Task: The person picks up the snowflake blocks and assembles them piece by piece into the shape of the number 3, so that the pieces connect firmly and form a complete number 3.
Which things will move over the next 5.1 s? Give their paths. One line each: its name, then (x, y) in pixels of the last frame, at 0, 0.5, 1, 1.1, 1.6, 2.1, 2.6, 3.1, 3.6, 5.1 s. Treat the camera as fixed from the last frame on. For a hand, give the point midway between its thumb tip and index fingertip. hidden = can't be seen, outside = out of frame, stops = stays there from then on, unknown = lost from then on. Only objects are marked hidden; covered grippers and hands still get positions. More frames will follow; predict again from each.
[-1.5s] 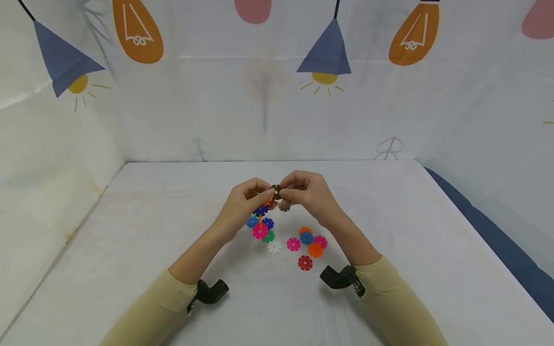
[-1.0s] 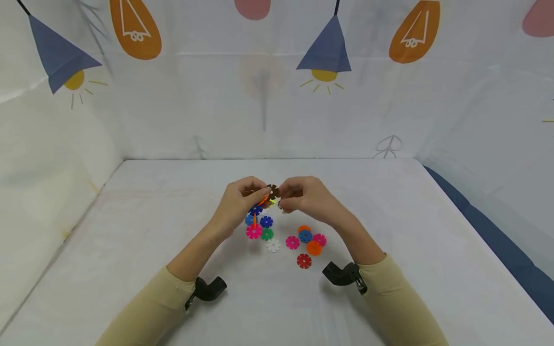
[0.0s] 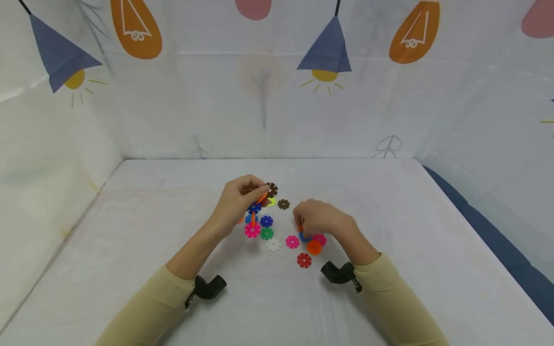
chain of interlocked multicolored snowflake blocks: (257, 207) (257, 207) (257, 208) (258, 208) (258, 208) (257, 208) (258, 209) (258, 209) (257, 209) (264, 216)
light blue snowflake block: (304, 237) (302, 236) (299, 227) (297, 223) (293, 207) (291, 194) (286, 194) (285, 194) (282, 194) (279, 190)
right hand: (302, 237) (301, 239) (297, 229) (296, 225) (293, 207) (295, 196) (293, 196) (290, 198) (287, 198) (282, 191)

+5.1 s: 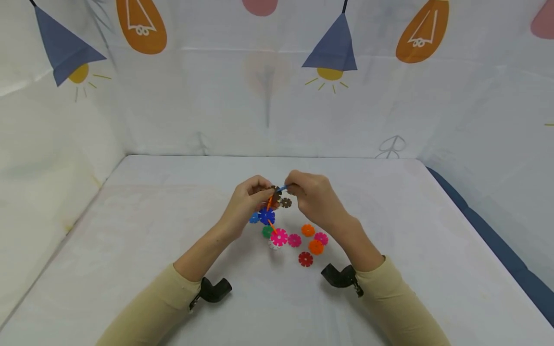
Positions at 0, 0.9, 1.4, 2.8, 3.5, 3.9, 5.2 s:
orange snowflake block: (308, 230) (308, 230) (308, 230) (301, 209) (303, 197) (303, 188) (294, 193)
right hand: (286, 190) (294, 207) (306, 229) (301, 214) (304, 199) (305, 188) (294, 192)

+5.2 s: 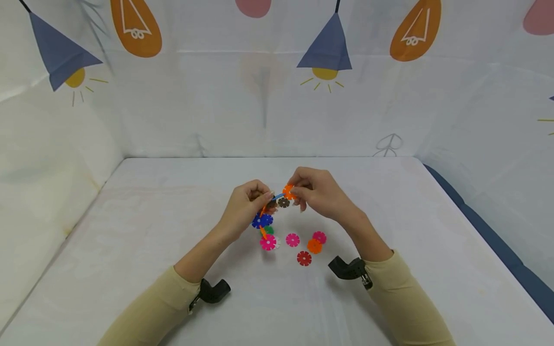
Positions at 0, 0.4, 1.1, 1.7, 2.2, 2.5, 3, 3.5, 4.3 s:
light blue snowflake block: (279, 196) (276, 199) (276, 199) (277, 204) (274, 206) (269, 206) stops
orange snowflake block: (289, 192) (286, 194) (285, 195) (283, 194) (282, 198) (280, 197) stops
right hand: (290, 191) (288, 193) (286, 193) (285, 192) (283, 196) (286, 198) (288, 225) (291, 242) (292, 242)

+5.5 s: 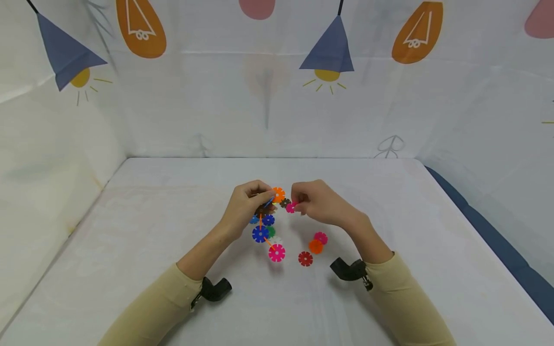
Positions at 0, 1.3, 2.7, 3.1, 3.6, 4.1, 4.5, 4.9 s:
pink snowflake block: (292, 207) (289, 196) (283, 195) (284, 193) (284, 194) stops
magenta-pink snowflake block: (320, 238) (320, 238) (320, 238) (320, 238) (320, 237) (312, 235) stops
right hand: (299, 209) (292, 199) (287, 197) (301, 209) (326, 236) (314, 235) (314, 237) (314, 230)

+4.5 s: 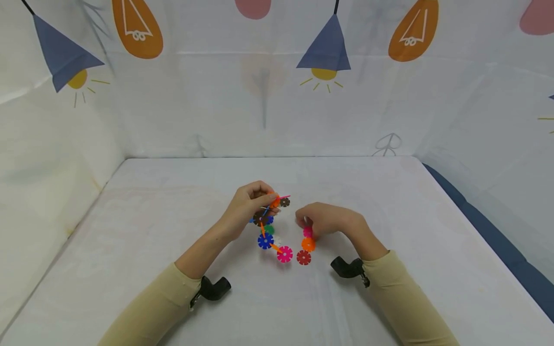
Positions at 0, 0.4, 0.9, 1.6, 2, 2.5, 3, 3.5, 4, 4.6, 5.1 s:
orange snowflake block: (275, 203) (276, 201) (272, 199) (272, 200) (275, 201) (271, 201) (270, 202) (270, 202) (271, 200) (265, 207) (262, 203)
magenta-pink snowflake block: (308, 232) (311, 230) (301, 205) (298, 189) (294, 192) (291, 193) (289, 195) (288, 194) (288, 192) (282, 193) (274, 188)
left hand: (276, 197) (277, 197) (272, 193) (273, 194) (275, 195) (272, 195) (271, 197) (271, 195) (273, 192) (276, 193) (270, 187)
right hand: (312, 235) (313, 228) (305, 206) (299, 191) (295, 193) (291, 193) (290, 195) (288, 196) (289, 194) (289, 197) (307, 242)

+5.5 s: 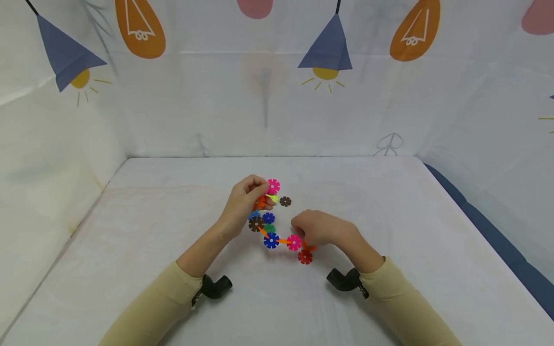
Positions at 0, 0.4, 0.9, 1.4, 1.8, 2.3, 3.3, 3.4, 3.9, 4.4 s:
orange snowflake block: (309, 247) (309, 248) (312, 247) (307, 228) (297, 206) (292, 196) (287, 198) (288, 198) (285, 199) (284, 190)
right hand: (304, 244) (304, 244) (309, 243) (309, 222) (298, 206) (299, 198) (292, 202) (291, 201) (288, 202) (294, 200)

